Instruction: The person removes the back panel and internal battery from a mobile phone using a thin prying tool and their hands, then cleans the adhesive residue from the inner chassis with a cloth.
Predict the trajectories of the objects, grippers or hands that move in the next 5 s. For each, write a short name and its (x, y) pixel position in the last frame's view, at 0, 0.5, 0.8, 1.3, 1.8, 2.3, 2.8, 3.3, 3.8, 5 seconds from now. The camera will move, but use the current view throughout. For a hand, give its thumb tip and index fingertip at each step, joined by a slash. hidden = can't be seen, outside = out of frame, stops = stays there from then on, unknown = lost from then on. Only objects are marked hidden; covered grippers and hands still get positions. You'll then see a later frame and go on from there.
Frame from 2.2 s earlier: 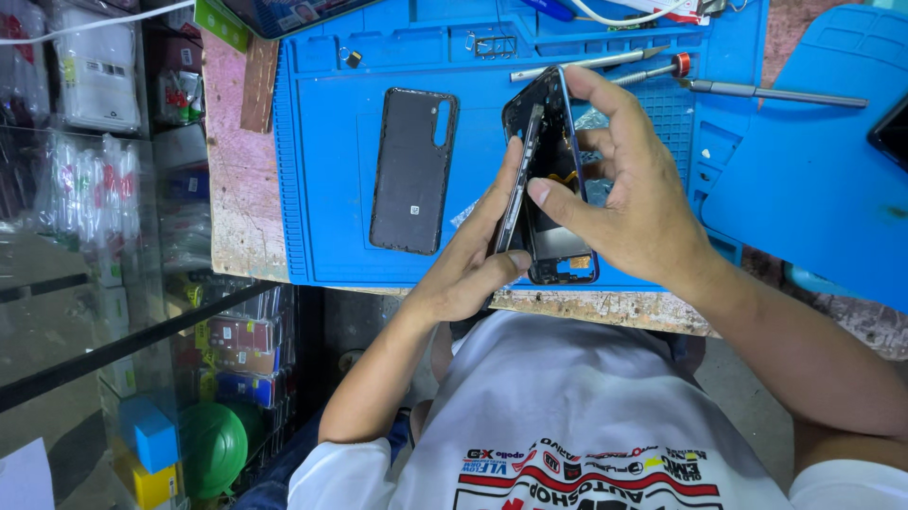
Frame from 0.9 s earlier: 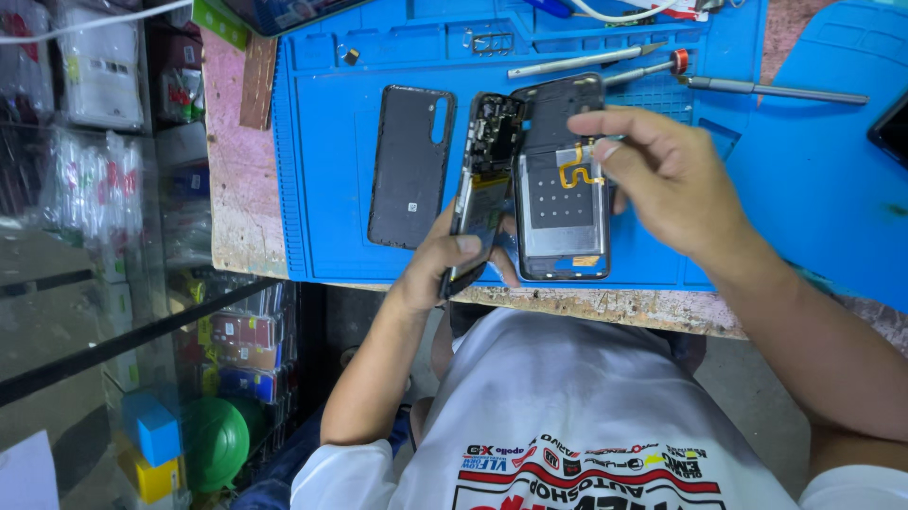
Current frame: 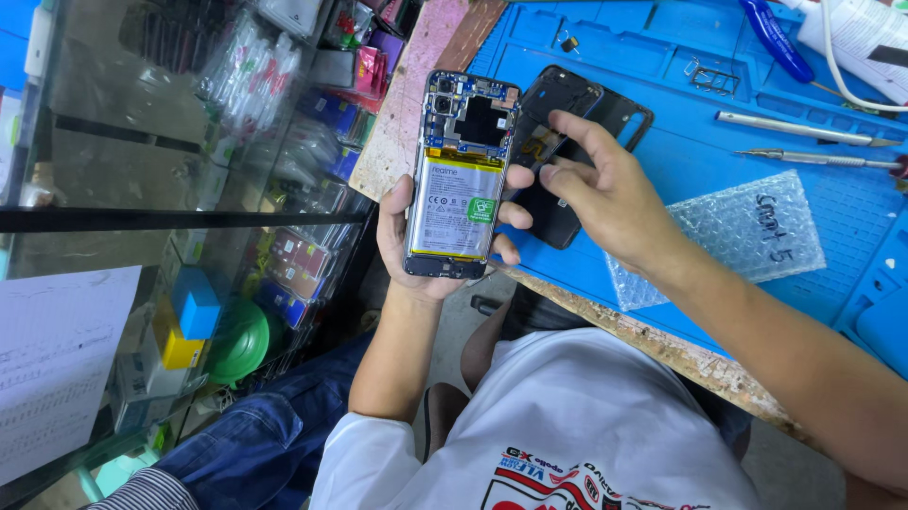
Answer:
phone chassis with circuit board: (461, 176) (552, 194) (698, 245) (650, 214) (656, 211) (657, 219) (641, 213) (643, 218) (626, 229) (712, 242)
silver battery with yellow edges: (457, 207) (535, 231) (576, 236) (644, 245) (643, 243) (642, 249) (640, 244) (644, 246) (633, 252) (701, 241)
left hand: (394, 177)/(491, 150) (505, 200)/(577, 175) (659, 301)/(702, 191) (609, 204)/(687, 192) (614, 185)/(688, 201) (618, 198)/(686, 218) (606, 203)/(671, 193) (621, 225)/(669, 204) (644, 256)/(658, 212) (640, 195)/(678, 176)
right hand: (551, 174)/(554, 120) (718, 312)/(726, 245) (742, 313)/(752, 287) (787, 291)/(804, 259) (697, 238)/(711, 217) (702, 217)/(709, 202) (664, 270)/(683, 242) (669, 261)/(677, 244) (679, 249)/(695, 250) (717, 299)/(713, 289)

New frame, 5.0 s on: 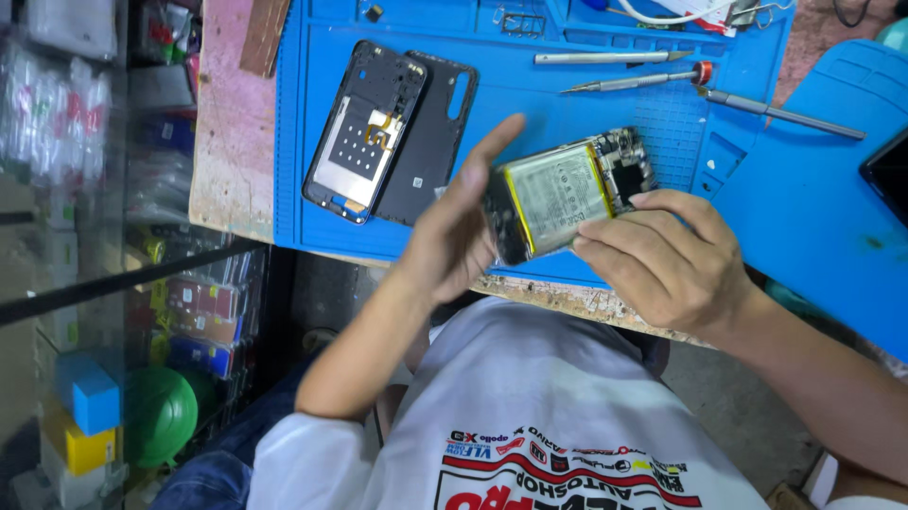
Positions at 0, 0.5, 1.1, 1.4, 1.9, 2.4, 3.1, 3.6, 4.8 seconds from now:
phone chassis with circuit board: (567, 194) (544, 193) (546, 198) (544, 198) (549, 199) (539, 246) (572, 370) (524, 275) (518, 202)
silver battery with yellow edges: (558, 197) (536, 193) (540, 198) (538, 198) (544, 200) (545, 243) (590, 359) (730, 287) (234, 162)
left hand: (480, 170)/(523, 133) (535, 225)/(495, 139) (536, 235)/(503, 144) (537, 236)/(503, 147) (540, 244)/(505, 150) (578, 293)/(531, 201) (587, 419)/(586, 336) (549, 317)/(567, 196) (221, 140)/(192, 123)
right hand: (590, 249)/(582, 241) (611, 206)/(628, 199) (719, 155)/(667, 204) (720, 154)/(664, 202) (644, 177)/(636, 171) (576, 307)/(598, 285) (604, 415)/(644, 413) (762, 290)/(775, 296) (289, 226)/(257, 172)

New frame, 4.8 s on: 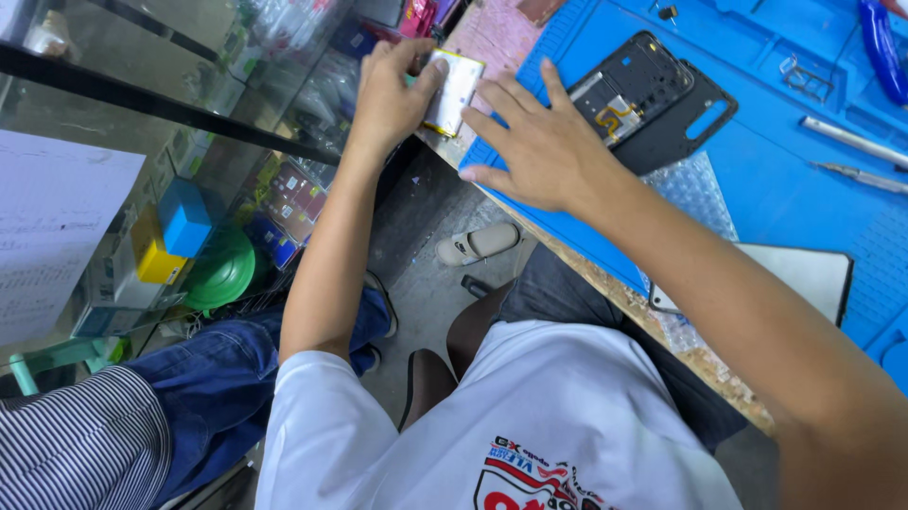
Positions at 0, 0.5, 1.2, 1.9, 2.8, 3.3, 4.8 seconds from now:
phone chassis with circuit board: (773, 286) (773, 286) (773, 286) (773, 286) (807, 306) (784, 250) (756, 255)
silver battery with yellow edges: (450, 92) (433, 89) (439, 76) (432, 107) stops
phone display panel: (780, 286) (780, 286) (780, 286) (780, 286) (821, 306) hidden (745, 239)
right hand: (471, 175)/(470, 113) (483, 183)/(486, 124) (484, 189)/(488, 125) (451, 206)/(464, 133) (797, 394)/(845, 383) (797, 376)/(839, 361) (777, 335)/(875, 327)

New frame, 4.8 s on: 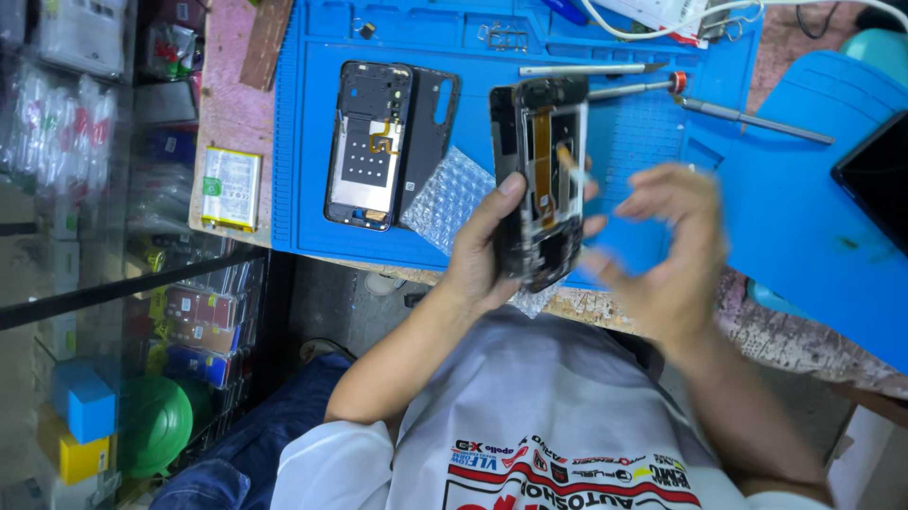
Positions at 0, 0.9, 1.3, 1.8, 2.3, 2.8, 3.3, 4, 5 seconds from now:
phone chassis with circuit board: (541, 181) (619, 156) (639, 151) (609, 147) (609, 147) (609, 147) (612, 138) (617, 125) (623, 213)
phone display panel: (506, 177) (474, 183) (454, 176) (455, 230) (538, 120) (350, 340) (420, 191) hidden hidden
bubble wrap pouch: (465, 215) (465, 215) (465, 215) (465, 215) (465, 215) (465, 215) (465, 215) (465, 215) (536, 194)
left hand: (512, 178)/(569, 155) (441, 183)/(500, 149) (410, 168)/(483, 135) (455, 206)/(496, 209) (494, 230)/(515, 130) (335, 336)/(368, 307) (427, 194)/(420, 195) (452, 294)/(457, 289) (512, 150)/(507, 102)
right hand: (579, 244)/(637, 203) (624, 215)/(640, 203) (661, 199)/(681, 161) (580, 206)/(589, 143) (583, 199)/(592, 185) (570, 258)/(613, 231) (665, 176)/(645, 159) (607, 209)/(669, 139) (661, 266)/(683, 188)

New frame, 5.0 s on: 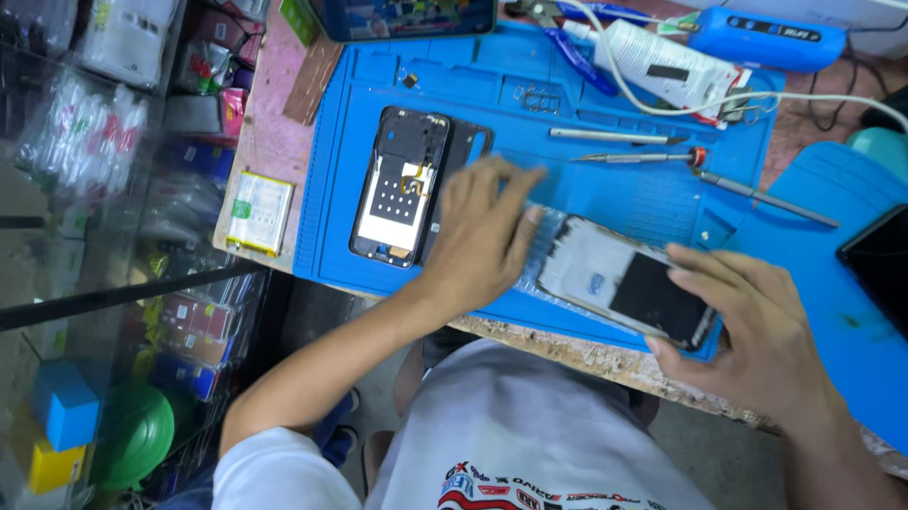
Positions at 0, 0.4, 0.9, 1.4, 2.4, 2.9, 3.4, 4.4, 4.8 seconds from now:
black inner phone housing with silver plate and orange flex cable: (400, 186) (402, 158) hidden hidden (362, 164) stops
black phone back cover: (461, 153) (450, 159) hidden hidden (405, 149) stops
phone chassis with circuit board: (627, 283) (542, 251) (560, 256) (559, 256) (580, 274) (577, 282) (574, 268) (564, 250) (568, 256)
bubble wrap pouch: (546, 255) (529, 275) (572, 247) stops
white glue tube: (667, 71) (667, 71) (667, 71) (667, 71) (667, 71) (733, 29) hidden hidden hidden
screwdriver with red cap: (638, 157) (638, 157) (638, 157) (638, 157) (638, 157) (638, 157) (638, 157) (606, 153) (615, 87)
left hand: (531, 213)/(532, 171) (449, 210)/(354, 148) unknown
right hand: (656, 336)/(684, 269) (548, 318)/(573, 236) (580, 301)/(597, 227) (596, 297)/(626, 236) (688, 54)/(712, 12) (717, 73)/(727, 6) outside (611, 159)/(618, 144) (631, 100)/(636, 87)

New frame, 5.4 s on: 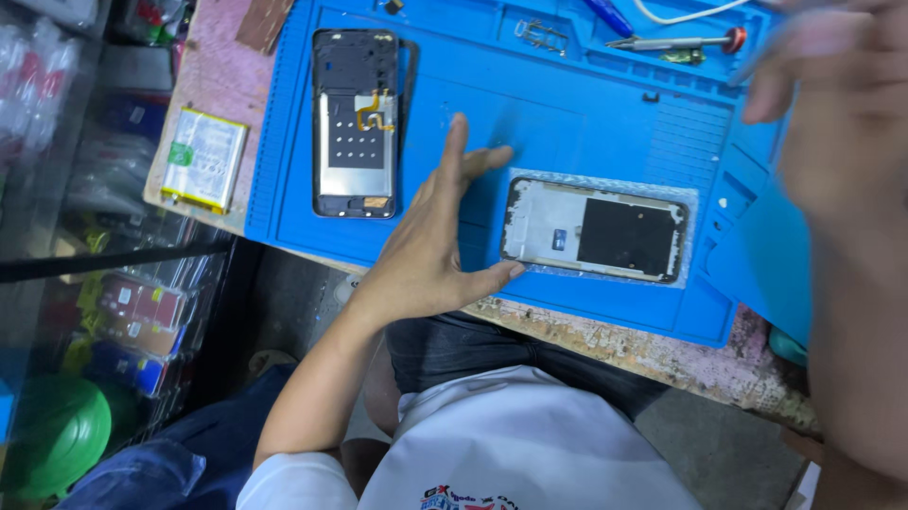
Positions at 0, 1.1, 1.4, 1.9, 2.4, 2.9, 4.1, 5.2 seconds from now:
phone chassis with circuit board: (594, 231) (576, 217) (557, 212) (579, 201) (577, 196) (558, 201) (593, 186) (585, 191)
silver craft knife: hidden (630, 183) (626, 173) (621, 165) (621, 165) (609, 172) (607, 187) (614, 228)
left hand: (518, 272)/(452, 117) (520, 264)/(469, 126) (519, 265)/(455, 116) (519, 260)/(443, 106) (521, 256)/(441, 110) (519, 255)/(437, 109) (524, 255)/(437, 110) (516, 251)/(458, 123)
right hand: (740, 59)/(743, 39) (585, 195)/(584, 186) (541, 191)/(539, 179) (525, 167)/(534, 173) (519, 177)/(527, 170) (526, 178)/(532, 170) (526, 182)/(527, 172) (529, 257)/(524, 239)

